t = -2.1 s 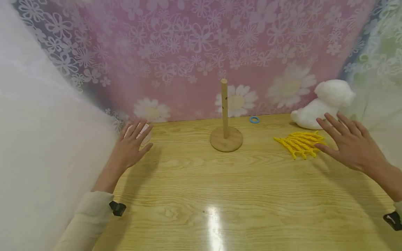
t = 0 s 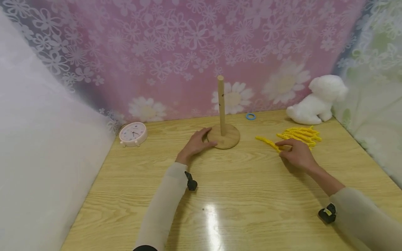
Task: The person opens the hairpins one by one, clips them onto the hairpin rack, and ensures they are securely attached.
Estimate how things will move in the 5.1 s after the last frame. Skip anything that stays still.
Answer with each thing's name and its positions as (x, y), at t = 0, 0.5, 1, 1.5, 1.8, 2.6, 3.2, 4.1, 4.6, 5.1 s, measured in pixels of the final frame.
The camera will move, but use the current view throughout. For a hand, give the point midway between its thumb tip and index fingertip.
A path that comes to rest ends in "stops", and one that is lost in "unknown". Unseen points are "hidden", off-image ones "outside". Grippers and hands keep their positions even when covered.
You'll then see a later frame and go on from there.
yellow hairpin: (269, 143) (264, 143) (260, 144) (252, 134) (245, 129) (231, 129) (225, 132) stops
right hand: (282, 149) (277, 148) (274, 143) (267, 136) (262, 133) (245, 130) (238, 131) (238, 130) (240, 130) (259, 134)

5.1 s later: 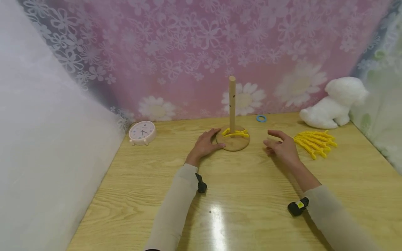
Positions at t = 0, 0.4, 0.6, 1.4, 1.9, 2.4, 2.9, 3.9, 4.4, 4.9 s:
yellow hairpin: (304, 145) (304, 145) (304, 145) (303, 145) (289, 146) (288, 145) (287, 149) (259, 136) (252, 131) (244, 128)
right hand: (270, 136) (287, 141) (297, 144) (313, 152) (304, 150) (304, 152) (304, 148) (277, 140) (267, 133) (258, 130)

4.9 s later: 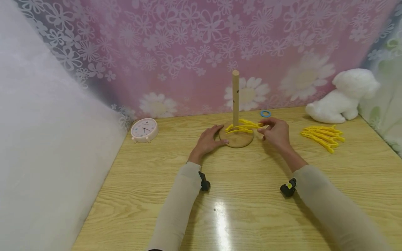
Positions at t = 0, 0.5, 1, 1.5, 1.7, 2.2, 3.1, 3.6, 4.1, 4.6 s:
yellow hairpin: (248, 125) (240, 125) stops
yellow hairpin: (319, 140) (319, 140) (319, 140) (319, 140) (319, 140) (319, 140) (319, 140) (318, 141) (312, 142) (305, 144)
right hand: (262, 126) (253, 126) (252, 126) (253, 125) (253, 124) (270, 127) (326, 141) (331, 147) (321, 148) (320, 147)

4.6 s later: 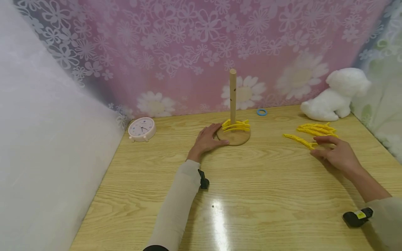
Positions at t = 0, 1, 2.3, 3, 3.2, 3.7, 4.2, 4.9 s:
yellow hairpin: (300, 140) (288, 134) (248, 118) (236, 118) stops
right hand: (314, 144) (303, 134) (263, 118) (250, 119) (249, 119) (250, 118) (255, 120) (281, 126)

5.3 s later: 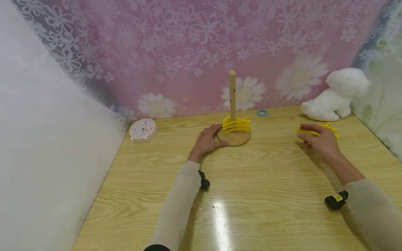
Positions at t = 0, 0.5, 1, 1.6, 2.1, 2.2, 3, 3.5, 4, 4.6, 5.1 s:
yellow hairpin: (315, 133) (314, 133) (309, 135) (302, 136) (293, 134) (290, 131) (264, 116) (246, 116) (237, 114) stops
right hand: (301, 130) (326, 134) (323, 136) (315, 138) (308, 134) (304, 132) (281, 119) (261, 116) (254, 115) (252, 116) (251, 116)

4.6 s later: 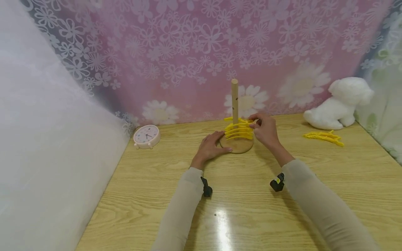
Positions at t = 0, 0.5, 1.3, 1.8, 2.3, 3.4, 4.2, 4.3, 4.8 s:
yellow hairpin: (327, 138) (327, 138) (327, 138) (327, 138) (327, 138) (327, 138) (324, 139) (321, 139) (308, 144)
right hand: (254, 122) (253, 123) (255, 121) (280, 126) (319, 132) (348, 136) (340, 142) (339, 143) (325, 148)

